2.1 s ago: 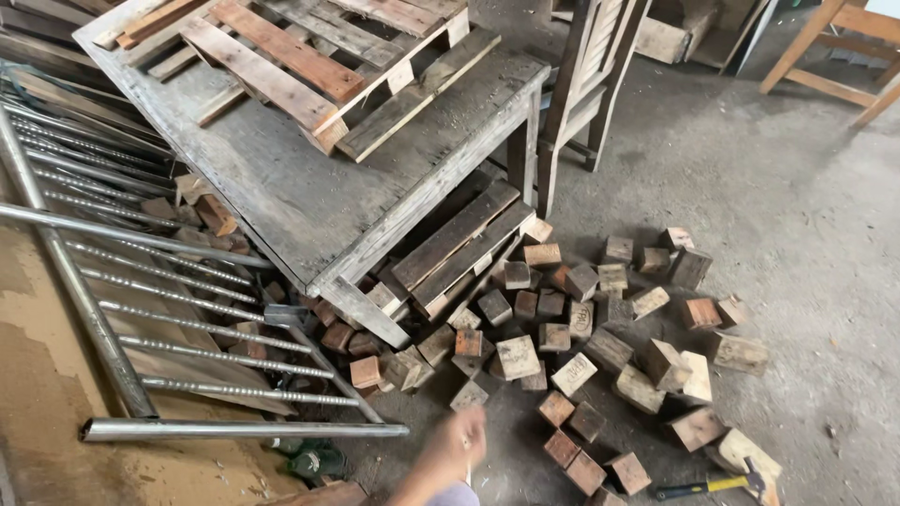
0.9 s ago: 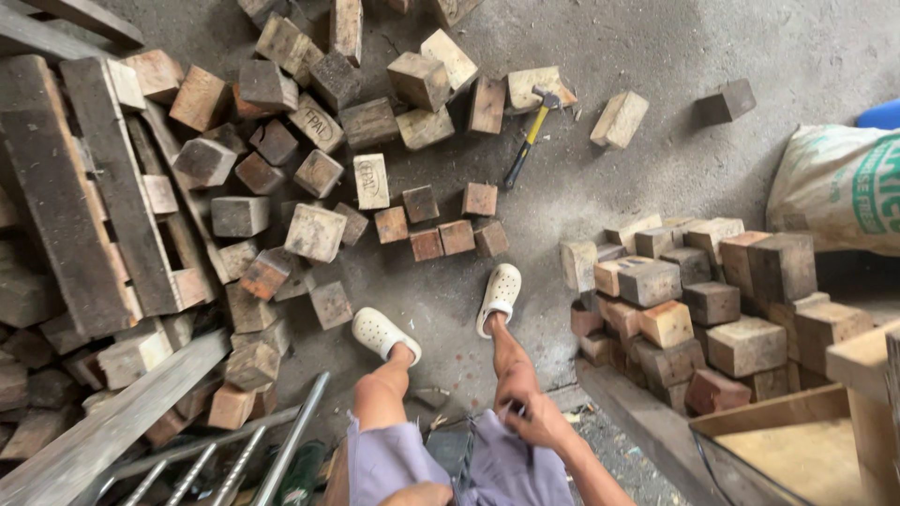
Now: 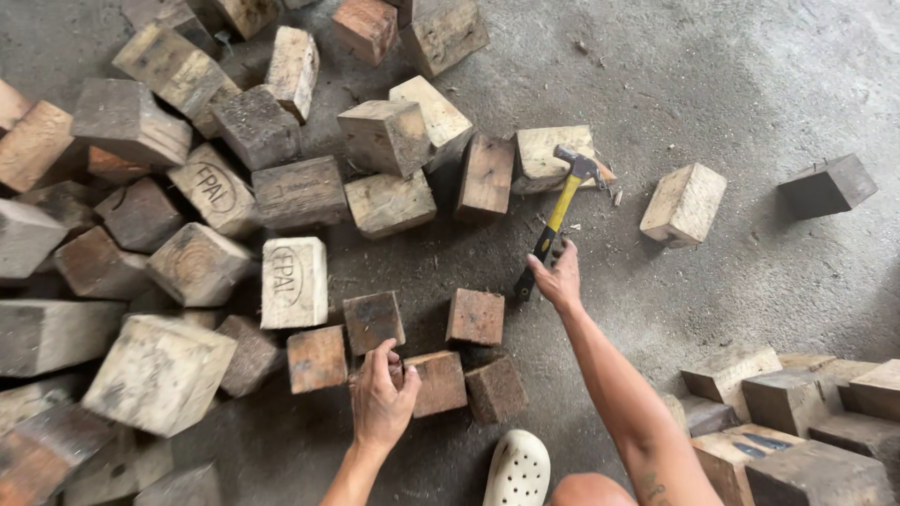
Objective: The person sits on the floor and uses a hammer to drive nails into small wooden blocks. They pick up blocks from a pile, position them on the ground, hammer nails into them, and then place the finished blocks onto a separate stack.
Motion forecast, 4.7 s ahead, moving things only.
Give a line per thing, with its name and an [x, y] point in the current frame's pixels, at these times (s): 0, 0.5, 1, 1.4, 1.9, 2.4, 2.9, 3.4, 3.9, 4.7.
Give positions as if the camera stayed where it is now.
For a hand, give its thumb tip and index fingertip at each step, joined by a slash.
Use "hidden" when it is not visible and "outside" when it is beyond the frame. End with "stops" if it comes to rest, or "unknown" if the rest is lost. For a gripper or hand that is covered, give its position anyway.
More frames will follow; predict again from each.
claw hammer with yellow and black handle: [555, 222] [572, 334] [539, 393] [541, 388] [555, 395] [551, 409] [542, 415] [553, 308] [565, 308] [609, 317]
long reddish-brown wooden block: [485, 177] [485, 177] [444, 189] [443, 266] [436, 262] [415, 225] [458, 253] [465, 252] [472, 251] [482, 263]
left hand: [411, 370]/[391, 343] [472, 296]/[414, 258] [481, 260]/[430, 213] [423, 332]/[419, 265] [394, 308]/[411, 284] [380, 320]/[378, 273] [447, 323]/[420, 257] [444, 319]/[414, 265] [443, 320]/[416, 266] [439, 328]/[422, 270]
right hand: [530, 260]/[563, 242] [547, 367]/[562, 358] [553, 429]/[533, 406] [530, 416]/[527, 407] [542, 430]/[537, 423] [537, 441]/[537, 447] [531, 450]/[532, 452] [525, 352]/[532, 348] [524, 353]/[527, 350] [552, 369]/[549, 366]

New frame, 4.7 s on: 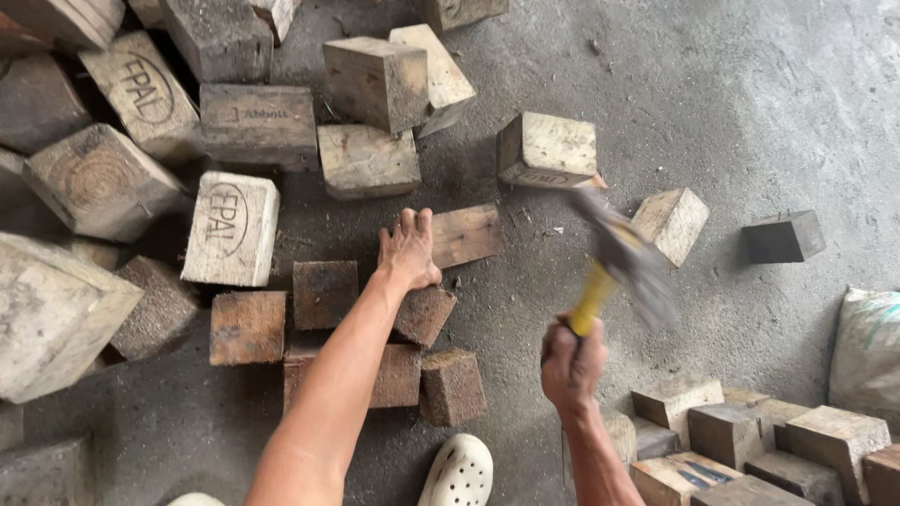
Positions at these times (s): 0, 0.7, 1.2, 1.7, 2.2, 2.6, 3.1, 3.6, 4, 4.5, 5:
claw hammer with yellow and black handle: [591, 302] [552, 320] [549, 301] [538, 300] [541, 302] [553, 299] [536, 306] [511, 275] [511, 261] [542, 320] [506, 347]
long reddish-brown wooden block: [454, 238] [456, 241] [458, 245] [457, 240] [460, 241] [459, 245] [460, 245] [462, 246] [463, 248] [467, 245] [472, 252]
left hand: [430, 280]/[425, 216] [436, 286]/[429, 218] [430, 283]/[431, 216] [423, 276]/[431, 214] [427, 278]/[433, 217] [435, 284]/[430, 219] [430, 281]/[430, 222] [440, 278]/[432, 220] [443, 276]/[438, 223] stops
right hand: [563, 330]/[557, 328] [546, 351]/[537, 345] [541, 321]/[542, 327] [534, 323]/[533, 329] [537, 324]/[540, 328] [546, 314]/[541, 323] [534, 324]/[529, 332] [525, 302]/[548, 300] [529, 283]/[555, 282] [540, 336]/[550, 331] [516, 349]/[528, 346]

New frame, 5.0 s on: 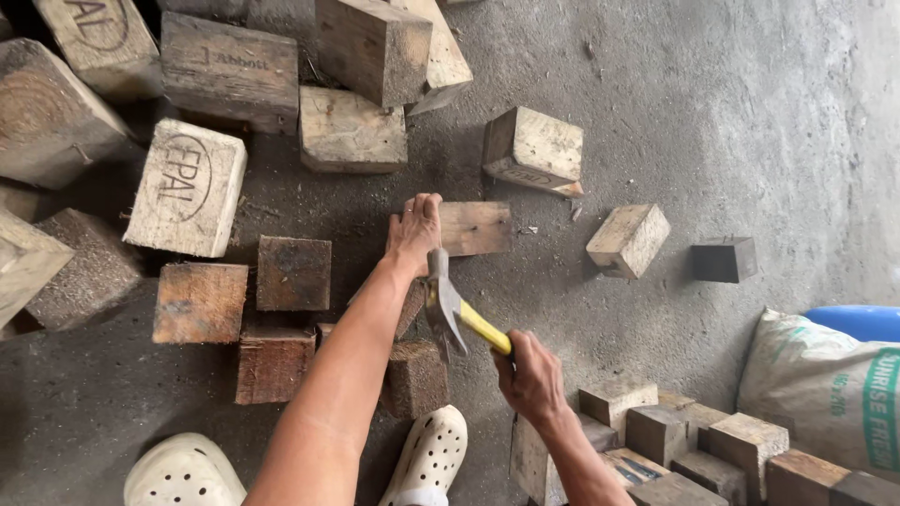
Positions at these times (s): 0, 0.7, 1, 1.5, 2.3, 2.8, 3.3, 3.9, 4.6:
claw hammer with yellow and black handle: [489, 333] [519, 294] [666, 369] [705, 395] [505, 311] [505, 308] [494, 295] [592, 300] [502, 317]
right hand: [500, 338]/[511, 336] [521, 315]/[520, 321] [572, 339]/[560, 332] [601, 356]/[587, 345] [509, 326]/[499, 340] [496, 316]/[486, 326] [503, 312]/[492, 322] [568, 336]/[552, 334] [493, 324]/[487, 337]

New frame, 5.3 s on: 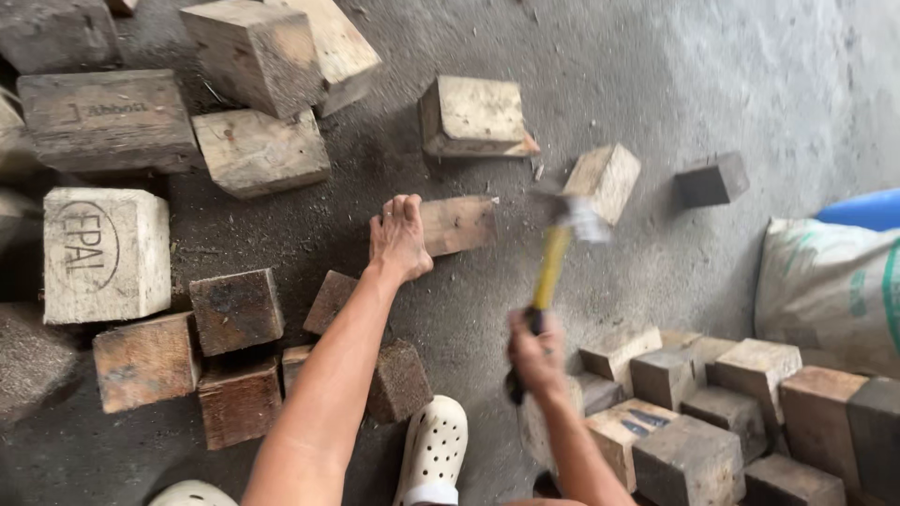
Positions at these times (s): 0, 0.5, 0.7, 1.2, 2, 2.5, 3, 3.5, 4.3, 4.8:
claw hammer with yellow and black handle: [544, 288] [515, 321] [598, 321] [501, 346] [485, 406] [483, 411] [484, 407] [479, 411] [487, 407] [498, 409]
long reddish-brown wooden block: [450, 226] [456, 234] [454, 233] [454, 234] [426, 209] [430, 211] [449, 208] [462, 243] [489, 220] [612, 282]
left hand: [421, 262]/[420, 205] [422, 263]/[419, 205] [419, 263]/[420, 209] [428, 271]/[419, 206] [404, 254]/[400, 170] [415, 210]/[390, 184] [432, 210]/[416, 188] [423, 221]/[435, 234] [493, 277]/[441, 209] [601, 329]/[580, 259]
right hand: [521, 320]/[522, 332] [489, 334]/[496, 344] [566, 346]/[569, 349] [474, 362]/[479, 371] [458, 425]/[464, 434] [454, 427]/[460, 435] [455, 425]/[462, 434] [454, 425]/[459, 434] [466, 432]/[474, 439] [478, 437]/[484, 445]

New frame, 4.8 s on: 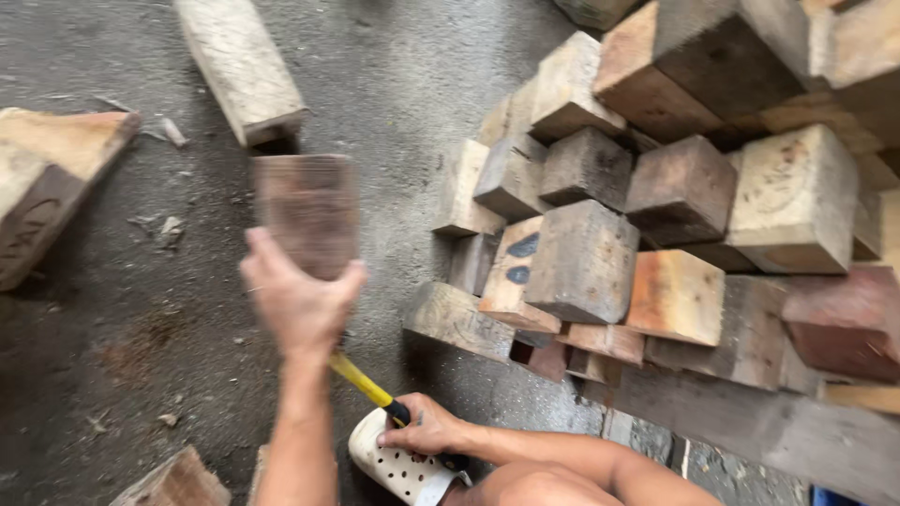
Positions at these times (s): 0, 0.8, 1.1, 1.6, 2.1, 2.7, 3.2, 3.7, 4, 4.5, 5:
claw hammer with yellow and black handle: [377, 395] [378, 409] [397, 397] [373, 411] [384, 412] [384, 413] [381, 407] [314, 422] [248, 423] [279, 464] [208, 442]
long reddish-brown wooden block: [307, 222] [417, 246] [424, 230] stops
small orange-brown wooden block: [274, 498] [274, 498] [274, 498] [297, 477] [193, 345] [148, 368] [93, 346] [168, 329] [176, 323] [174, 320] [183, 319]
left hand: [354, 272]/[254, 236] [410, 300]/[369, 254] [257, 449]/[240, 419] outside/[229, 486] [199, 441]/[91, 408] outside/[77, 384] [74, 435]/outside [204, 388]/[53, 379] [187, 393]/[81, 380] [188, 394]/[87, 378] [195, 393]/[97, 370]
right hand: [379, 443]/[393, 436] [380, 448]/[386, 441] [392, 434]/[404, 428] [380, 447]/[393, 441] [381, 446]/[394, 438] [378, 443]/[393, 438] [380, 440]/[394, 433] [338, 430]/[335, 416] [276, 399]/[275, 395] [249, 410]/[262, 410] [262, 412]/[264, 406]

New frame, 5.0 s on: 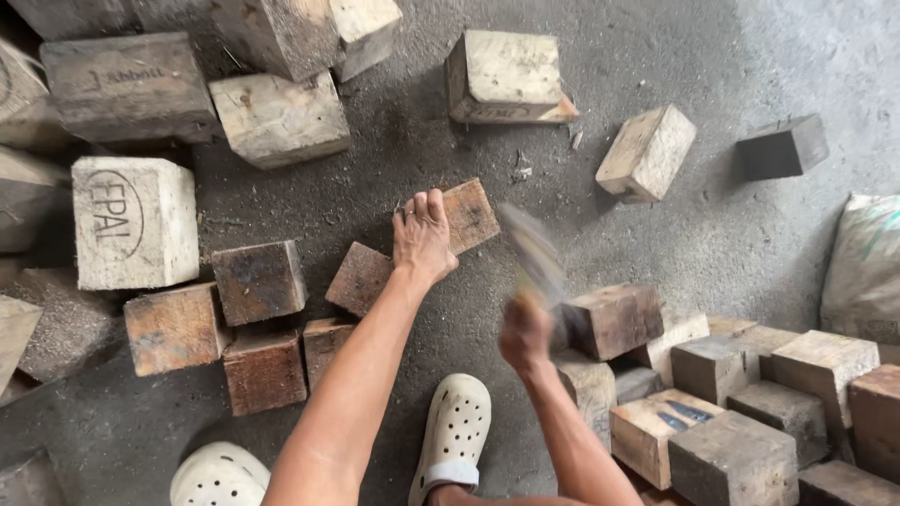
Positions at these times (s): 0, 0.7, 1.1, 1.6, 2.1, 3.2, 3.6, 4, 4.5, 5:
claw hammer with yellow and black handle: [529, 288] [542, 283] [534, 300] [518, 305] [452, 376] [464, 359] stops
small orange-brown wooden block: [463, 218] [466, 210] [468, 225] [467, 209] [500, 208] [779, 233] [743, 277] [719, 290] [712, 318] [712, 318]
left hand: [442, 257]/[441, 199] [441, 249]/[443, 199] [443, 252]/[441, 197] [452, 257]/[441, 193] [505, 253]/[457, 184] [556, 340]/[560, 286] [506, 332]/[512, 294] [428, 347]/[437, 318] [349, 407]/[370, 354] [295, 433]/[322, 379]
right hand: [516, 304]/[513, 303] [533, 300]/[527, 310] [520, 297]/[515, 309] [504, 315]/[501, 328] [444, 381]/[466, 354] [788, 227]/[829, 228] [734, 264]/[789, 261] [712, 303]/[763, 278] [693, 226]/[728, 219] [363, 396]/[400, 314]

